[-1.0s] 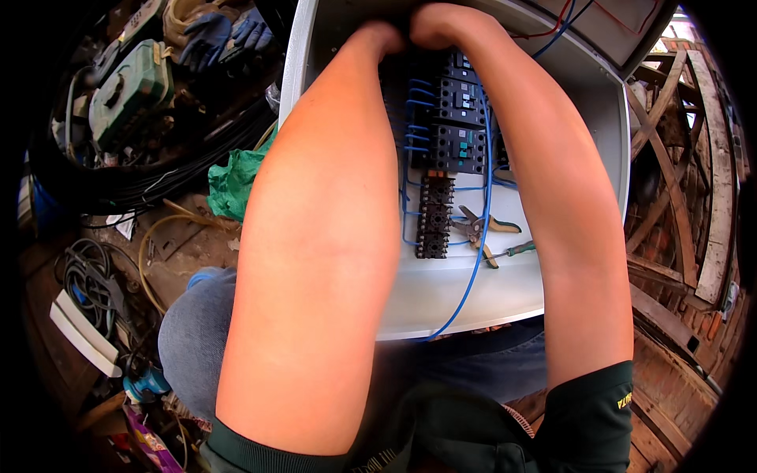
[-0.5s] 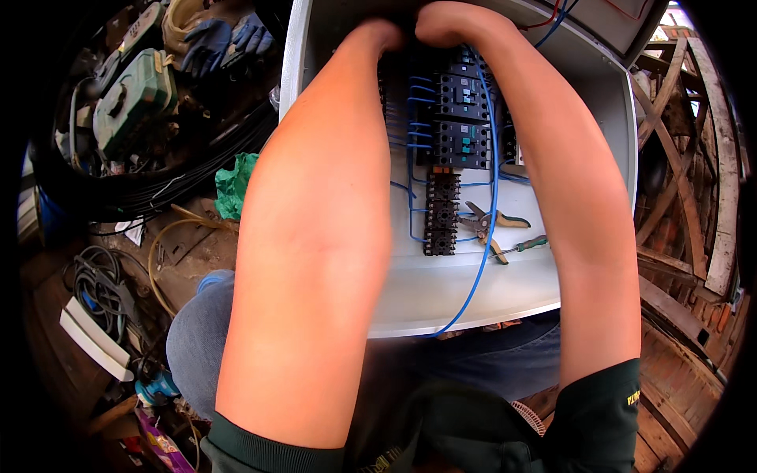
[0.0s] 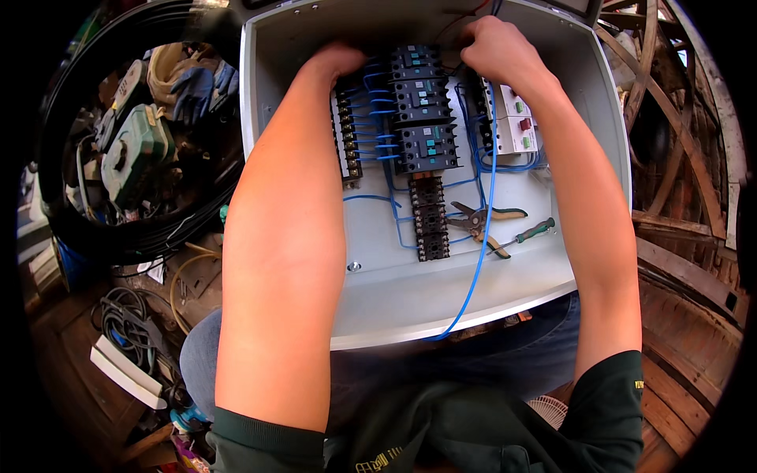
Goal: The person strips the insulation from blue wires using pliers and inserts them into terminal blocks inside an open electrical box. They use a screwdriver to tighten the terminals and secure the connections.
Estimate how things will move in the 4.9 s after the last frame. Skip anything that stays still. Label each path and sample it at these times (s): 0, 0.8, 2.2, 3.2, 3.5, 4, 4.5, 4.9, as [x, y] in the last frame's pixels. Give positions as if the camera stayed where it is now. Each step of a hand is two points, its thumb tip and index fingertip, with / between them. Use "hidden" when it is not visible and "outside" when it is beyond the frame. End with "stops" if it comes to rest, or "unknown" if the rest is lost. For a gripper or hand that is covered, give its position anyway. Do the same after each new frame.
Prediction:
long blue wire: [493, 171] [476, 171] [447, 181] [441, 212] [444, 205] [433, 203] [442, 198] [456, 191]
left hand: [372, 50]/[368, 45] [356, 60]/[358, 55] [326, 62]/[342, 51] [351, 49]/[356, 48] [352, 46]/[354, 50] [330, 54]/[338, 48] [337, 55]/[343, 50] [345, 59]/[355, 51]
right hand: [471, 53]/[458, 41] [461, 68]/[458, 65] [445, 60]/[440, 56] [426, 62]/[420, 62] [419, 53]/[416, 55] [419, 41]/[419, 39] [421, 51]/[420, 54] [429, 61]/[423, 62]

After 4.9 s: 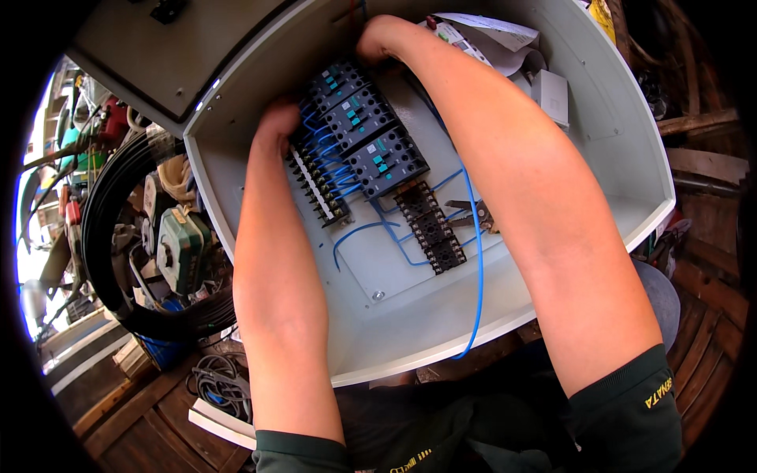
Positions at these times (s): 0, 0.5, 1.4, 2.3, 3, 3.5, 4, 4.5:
long blue wire: [467, 180] [477, 167] [505, 143] [511, 148] [486, 116] [465, 128] [456, 124] [470, 26]
left hand: [298, 106]/[306, 93] [303, 94]/[305, 90] [371, 57]/[365, 46] [377, 57]/[370, 47] [378, 62]/[385, 44] [364, 60]/[361, 43] [396, 59]/[397, 47] unknown
right hand: [370, 66]/[369, 68] [382, 56]/[385, 67] [385, 44]/[389, 35] [439, 108]/[446, 123] [398, 6]/[391, 19] [398, 14]/[394, 20] [386, 17]/[385, 22] outside

